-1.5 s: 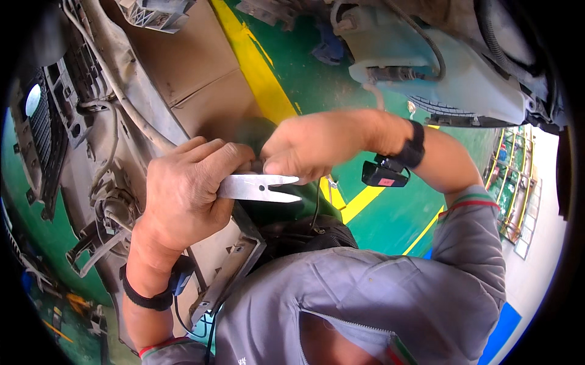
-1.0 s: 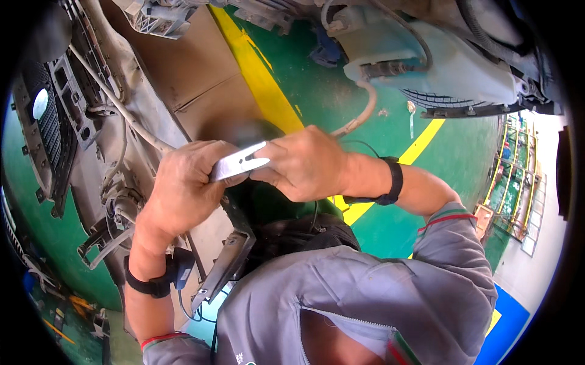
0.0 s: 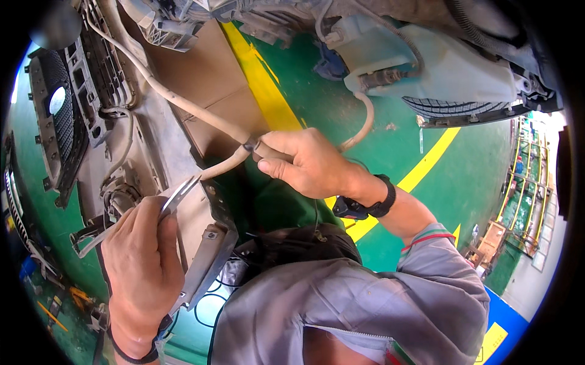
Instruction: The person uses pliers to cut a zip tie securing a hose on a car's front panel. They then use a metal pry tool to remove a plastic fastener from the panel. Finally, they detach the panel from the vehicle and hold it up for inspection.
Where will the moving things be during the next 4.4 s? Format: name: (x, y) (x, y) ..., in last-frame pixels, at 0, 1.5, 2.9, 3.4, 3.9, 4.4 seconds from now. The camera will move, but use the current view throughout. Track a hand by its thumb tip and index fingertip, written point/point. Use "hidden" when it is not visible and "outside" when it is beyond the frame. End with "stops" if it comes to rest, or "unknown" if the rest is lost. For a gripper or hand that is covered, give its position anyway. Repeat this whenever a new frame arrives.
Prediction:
forked metal pry tool: (170, 206) (241, 166) (259, 164) (260, 172) stops
beige branched rubber hose: (252, 145) (265, 162) (274, 166) stops
left hand: (172, 218)/(169, 210) (239, 170)/(213, 187) (256, 150)/(234, 160) (249, 164)/(226, 181) (250, 168)/(230, 182) (249, 175)/(232, 179)
right hand: (264, 163)/(273, 162) (270, 178)/(277, 171) (282, 187)/(277, 176) (285, 193)/(280, 174) stops

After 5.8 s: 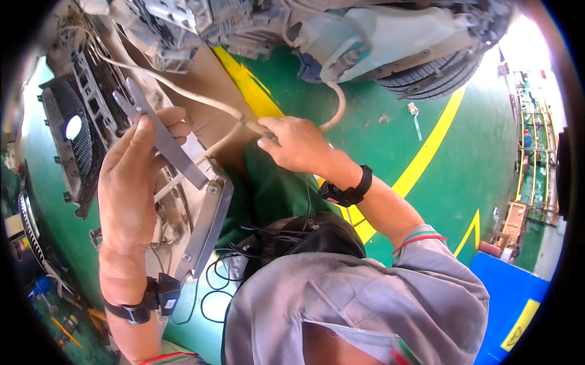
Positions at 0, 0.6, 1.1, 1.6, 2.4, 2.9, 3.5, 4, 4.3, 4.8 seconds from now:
forked metal pry tool: (165, 141) (309, 165) (267, 182) (251, 176) (244, 164) (248, 162) (242, 175) (247, 170) (249, 167) (254, 162)
beige branched rubber hose: (247, 121) (255, 169) (255, 169) (240, 128) (241, 135) (238, 134) (239, 136) (236, 133) (239, 132) (243, 134)
left hand: (139, 118)/(175, 117) (316, 195)/(321, 161) (281, 228)/(278, 208) (248, 192)/(250, 189) (242, 178)/(241, 166) (252, 167)/(251, 155) (256, 160)/(252, 152) (255, 154)/(257, 152) (255, 151)/(259, 148) (253, 163)/(254, 157)
right hand: (264, 142)/(263, 124) (328, 211)/(322, 217) (282, 212)/(276, 229) (257, 128)/(268, 117) (258, 148)/(266, 145) (260, 152)/(268, 147) (261, 156)/(277, 155) (257, 153)/(276, 158) (259, 153)/(277, 161) (260, 157)/(276, 160)

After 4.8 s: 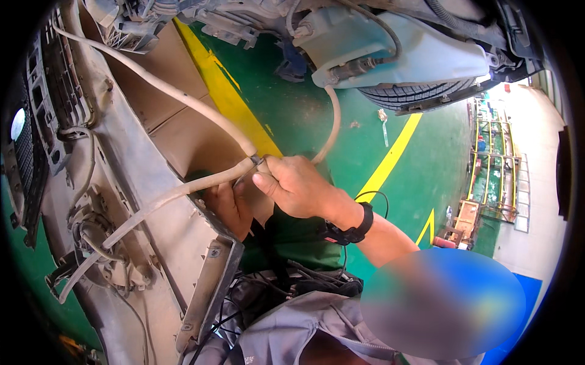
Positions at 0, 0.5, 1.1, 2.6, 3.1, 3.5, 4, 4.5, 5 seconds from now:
forked metal pry tool: (239, 181) (236, 184) (239, 222) (271, 136) (268, 133) (328, 97) (271, 128) (283, 144) (287, 131)
beige branched rubber hose: (257, 160) (255, 161) (248, 156) (234, 154) (232, 154) (230, 157) (222, 157) (239, 155) (241, 150)
left hand: (239, 183)/(240, 174) (235, 204)/(232, 190) (241, 251)/(243, 245) (270, 141)/(284, 146) (268, 143)/(281, 159) (263, 145)/(279, 169) (264, 145)/(272, 169) (271, 145)/(282, 162) (269, 138)/(280, 147)
right hand: (255, 179)/(272, 181) (252, 177)/(267, 176) (248, 165)/(255, 162) (296, 132)/(298, 121) (288, 128)/(288, 117) (283, 153)/(279, 138) (282, 129)/(308, 112) (295, 147)/(321, 140) (291, 135)/(322, 126)

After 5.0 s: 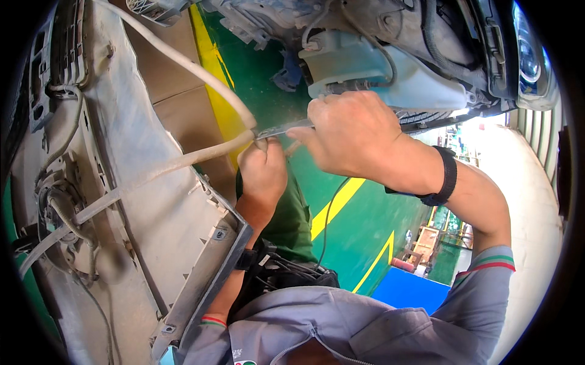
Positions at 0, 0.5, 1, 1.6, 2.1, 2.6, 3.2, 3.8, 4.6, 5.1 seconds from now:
forked metal pry tool: (297, 125) (273, 122) (271, 115) (290, 129) (283, 145) (283, 157) (267, 144) (264, 150) (270, 144) (264, 151)
beige branched rubber hose: (254, 133) (255, 129) (258, 129) (256, 130) (260, 130) (264, 131) (249, 135) (251, 133) (250, 138) (243, 144)
left hand: (271, 133)/(277, 143) (275, 133)/(276, 135) (279, 133)/(275, 145) (275, 135)/(275, 140) (277, 138)/(278, 142) (277, 139)/(277, 145) (264, 144)/(268, 148) (257, 141)/(258, 142) (281, 156)/(275, 156) (273, 155)/(274, 157)
right hand: (303, 129)/(328, 127) (307, 113)/(312, 108) (294, 95)/(297, 86) (308, 129)/(328, 130) (287, 158)/(315, 175) (285, 167)/(288, 188) (272, 153)/(296, 158) (270, 158)/(286, 181) (281, 149)/(301, 155) (277, 156)/(304, 161)

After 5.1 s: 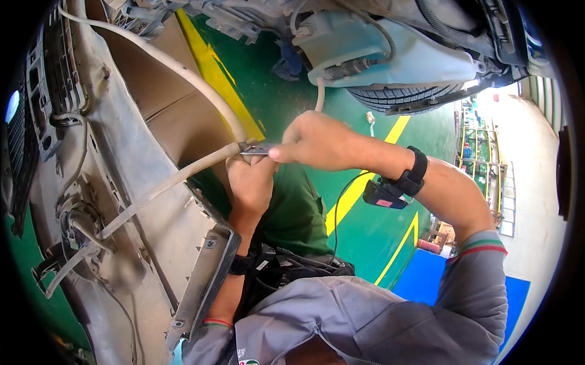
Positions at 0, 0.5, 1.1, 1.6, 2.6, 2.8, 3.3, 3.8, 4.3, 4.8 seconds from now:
forked metal pry tool: (262, 151) (265, 134) (254, 136) (249, 137) (257, 122) (266, 127) (268, 144) (276, 120) (246, 123) (247, 114)
beige branched rubber hose: (242, 145) (243, 141) (241, 143) (238, 136) (234, 131) (243, 132) (251, 136) (233, 134) (226, 131) (225, 133)
left hand: (274, 153)/(275, 155) (278, 149)/(280, 145) (281, 151)/(274, 153) (276, 138)/(272, 150) (243, 142)/(268, 150) (259, 146)/(273, 155) (261, 152)/(263, 150) (254, 151)/(263, 147) (242, 143)/(258, 140) (253, 130)/(254, 143)
right hand: (274, 154)/(305, 155) (280, 137)/(298, 125) (282, 117)/(283, 107) (282, 135)/(288, 126) (271, 120)/(292, 109) (276, 132)/(298, 124) (277, 151)/(289, 153) (300, 119)/(308, 114) (274, 120)/(277, 111) (273, 101)/(280, 91)

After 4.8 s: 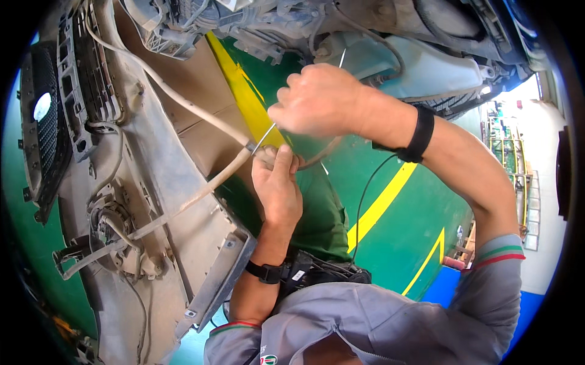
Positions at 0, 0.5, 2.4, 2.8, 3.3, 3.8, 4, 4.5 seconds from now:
forked metal pry tool: (271, 130) (265, 141) (230, 150) (255, 130) (205, 130) (205, 114) (205, 130) (224, 193)
beige branched rubber hose: (251, 147) (256, 151) (251, 157) (255, 156) (251, 160) (256, 165) (255, 168) (252, 157)
left hand: (277, 145)/(277, 157) (293, 150)/(286, 155) (248, 184)/(242, 119) (279, 141)/(270, 127) (257, 126)/(255, 143) (236, 141)/(253, 146) (251, 153)/(257, 151) (240, 200)/(246, 163)
right hand: (294, 118)/(300, 110) (290, 129)/(290, 120) (266, 176)/(268, 170) (270, 176)/(269, 169) (261, 170)/(265, 177) (264, 176)/(266, 175) (264, 179)/(265, 177) (263, 174)/(270, 173)

